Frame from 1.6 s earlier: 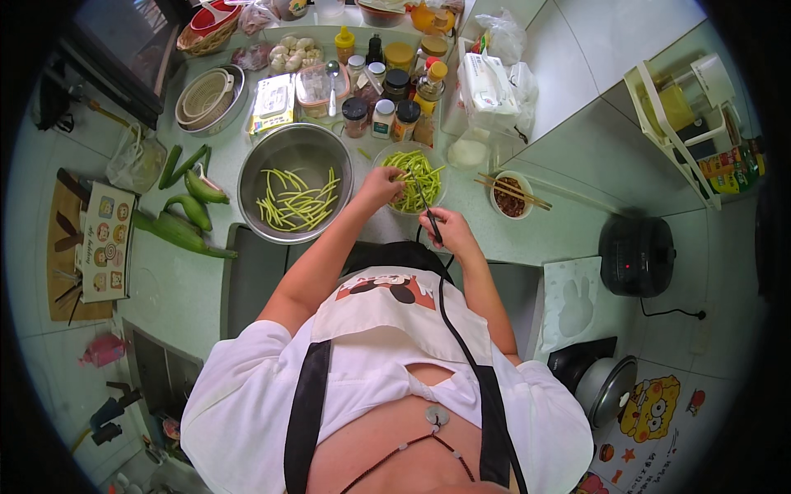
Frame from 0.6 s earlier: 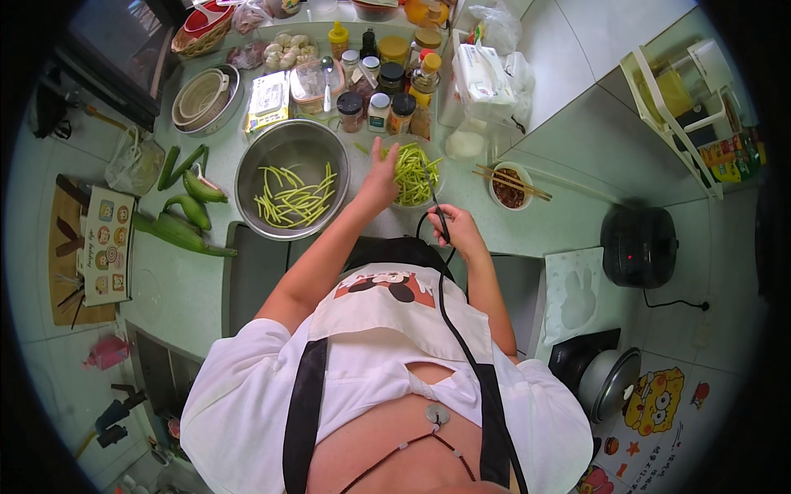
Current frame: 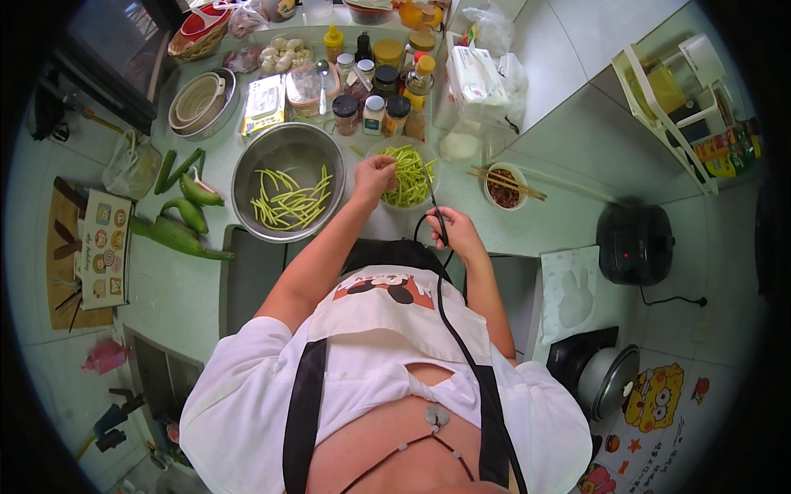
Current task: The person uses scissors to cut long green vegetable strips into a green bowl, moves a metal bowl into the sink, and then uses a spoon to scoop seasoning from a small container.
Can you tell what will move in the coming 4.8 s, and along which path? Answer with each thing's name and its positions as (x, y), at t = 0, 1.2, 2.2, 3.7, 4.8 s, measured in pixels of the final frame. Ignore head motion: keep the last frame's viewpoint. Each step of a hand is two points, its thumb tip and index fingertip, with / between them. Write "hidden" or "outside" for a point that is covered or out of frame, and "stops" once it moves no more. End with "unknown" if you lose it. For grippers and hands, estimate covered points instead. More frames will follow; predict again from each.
black-handled scissors: (438, 211) (426, 211) (426, 212) (417, 202) (434, 203)
bunch of green vegetable strips: hidden hidden (278, 183) (307, 167) (403, 158)
left hand: (394, 167)/(395, 160) (388, 168)/(388, 166) (399, 176)/(397, 171) (306, 167)/(301, 168) (404, 165)/(407, 168)
right hand: (428, 218)/(428, 217) (419, 217)/(419, 220) (419, 221)/(418, 223) (409, 214)/(410, 210) (433, 215)/(426, 210)

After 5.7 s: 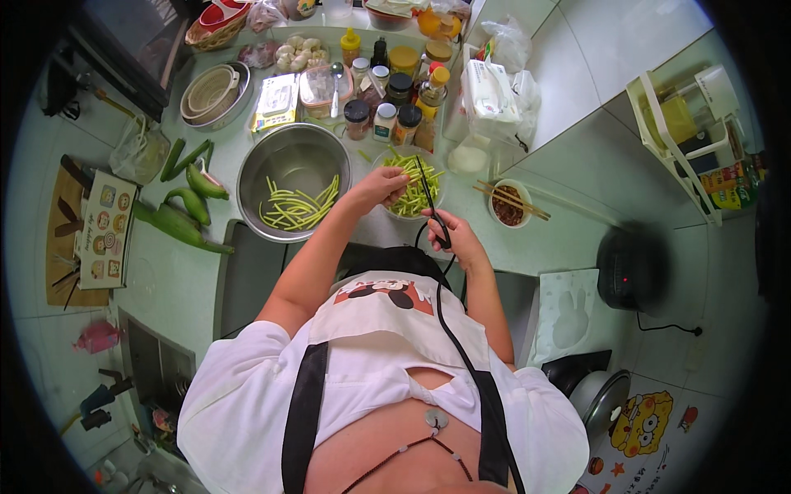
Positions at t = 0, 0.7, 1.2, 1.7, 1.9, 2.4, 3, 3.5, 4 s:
bunch of green vegetable strips: (294, 212) (294, 212) (294, 212) (294, 212) (294, 212) (294, 212) (298, 215) (317, 195) (297, 168)
left hand: (408, 175)/(405, 188) (404, 177)/(408, 176) (403, 178)/(401, 156) (409, 175)/(392, 160) (411, 177)/(390, 160) (407, 186)/(407, 174) (303, 201)/(291, 198) (314, 203)/(305, 201) (299, 180)/(297, 182)
right hand: (431, 220)/(424, 215) (432, 215)/(429, 216) (433, 222)/(430, 219) (430, 227)/(425, 227) (427, 228)/(422, 228) (431, 218)/(429, 216) (413, 219)/(413, 217) (416, 215)/(414, 212) (418, 214)/(417, 211)

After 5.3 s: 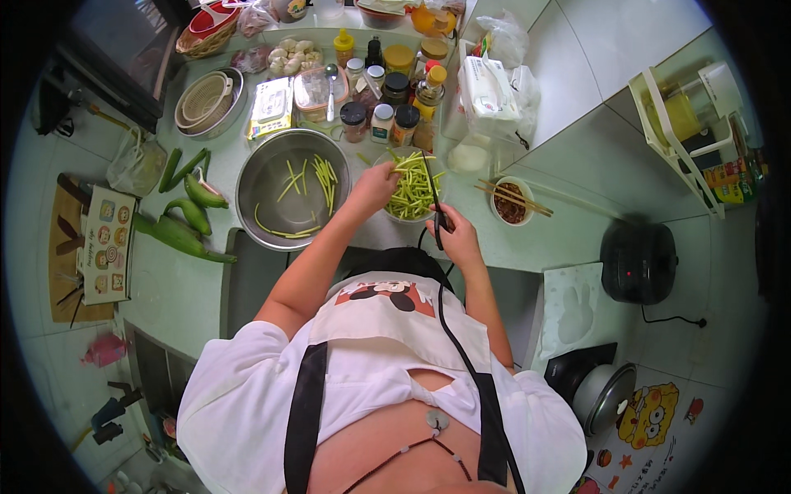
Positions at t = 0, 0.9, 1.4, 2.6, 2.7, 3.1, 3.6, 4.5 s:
bunch of green vegetable strips: (403, 165) (395, 174) (395, 174) (406, 181) stops
right hand: (428, 224)/(435, 211) (423, 223)/(422, 221) (426, 229)/(424, 228) (418, 221)/(417, 222) (419, 221)/(418, 222) (422, 224)/(421, 226) (431, 228)/(430, 227) (425, 236)/(426, 230)

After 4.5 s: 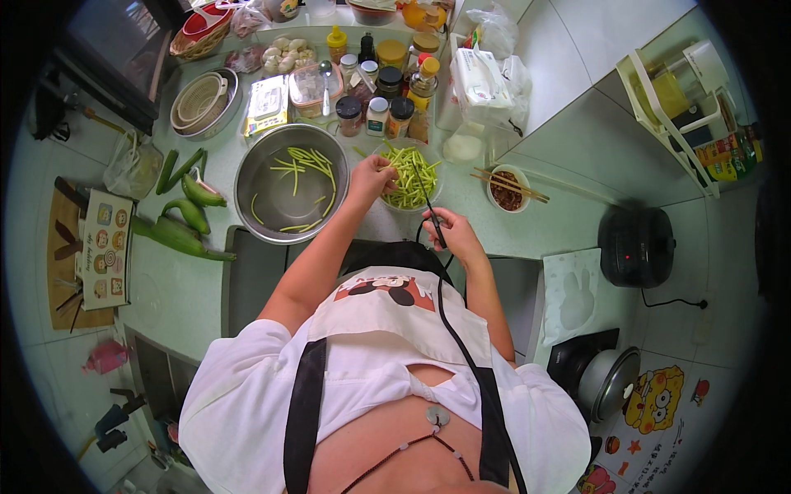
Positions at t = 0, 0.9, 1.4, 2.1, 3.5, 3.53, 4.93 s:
black-handled scissors: (431, 212) (425, 211) (431, 209) (425, 206) (415, 204) (416, 203) (428, 207)
bunch of green vegetable strips: (309, 162) (309, 162) (309, 162) (303, 164) (340, 142) (347, 141) (394, 175)
left hand: (394, 167)/(392, 167) (406, 178)/(400, 176) (403, 177)/(399, 167) (286, 173)/(292, 161) (327, 158)/(325, 157) (334, 159)/(333, 157) (384, 175)/(382, 170)

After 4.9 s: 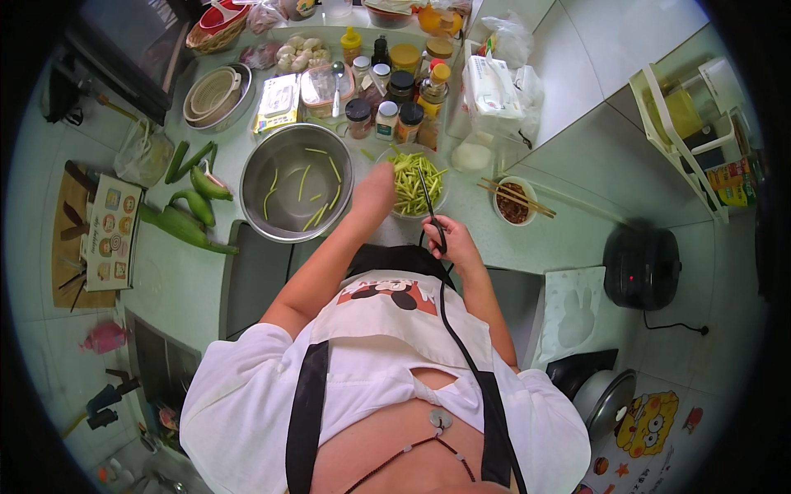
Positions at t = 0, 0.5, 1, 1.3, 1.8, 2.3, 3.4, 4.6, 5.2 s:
left hand: (390, 179)/(388, 175) (392, 185)/(395, 189) (394, 179)/(397, 181) (402, 182)/(403, 185) (403, 180)/(407, 177) (406, 175)/(409, 176) (404, 177)/(410, 178) (411, 188)/(412, 196) (405, 179)/(410, 184)

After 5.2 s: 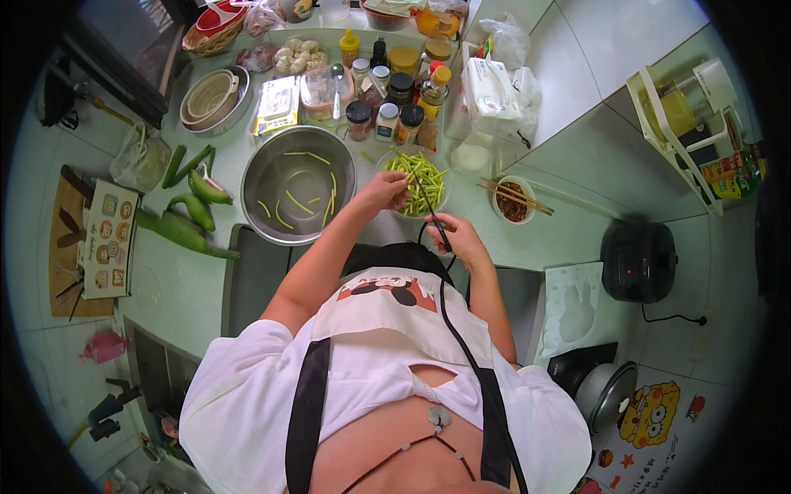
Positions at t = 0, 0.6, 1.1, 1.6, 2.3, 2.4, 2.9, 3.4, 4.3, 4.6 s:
black-handled scissors: (434, 217) (438, 214) (436, 205) (416, 195) (416, 200) (417, 200) (420, 204) (432, 201) (419, 196) (419, 207)
bunch of green vegetable strips: hidden hidden hidden (299, 212) (298, 221) (298, 221) (307, 178) (295, 173) (318, 167) (335, 154)
left hand: (407, 180)/(411, 185) (418, 186)/(417, 195) (340, 181)/(342, 174) (271, 211)/(274, 210) (287, 229)/(290, 226) (289, 225)/(292, 219) (298, 175)/(297, 169) (291, 172)/(292, 159) (313, 176)/(314, 172) (330, 161)/(331, 160)
right hand: (428, 228)/(427, 223) (432, 224)/(431, 224) (426, 214)/(427, 212) (407, 207)/(408, 203) (406, 210)/(408, 205) (406, 209)/(408, 206) (411, 216)/(413, 212) (423, 214)/(423, 209) (412, 213)/(413, 206) (415, 224)/(416, 216)

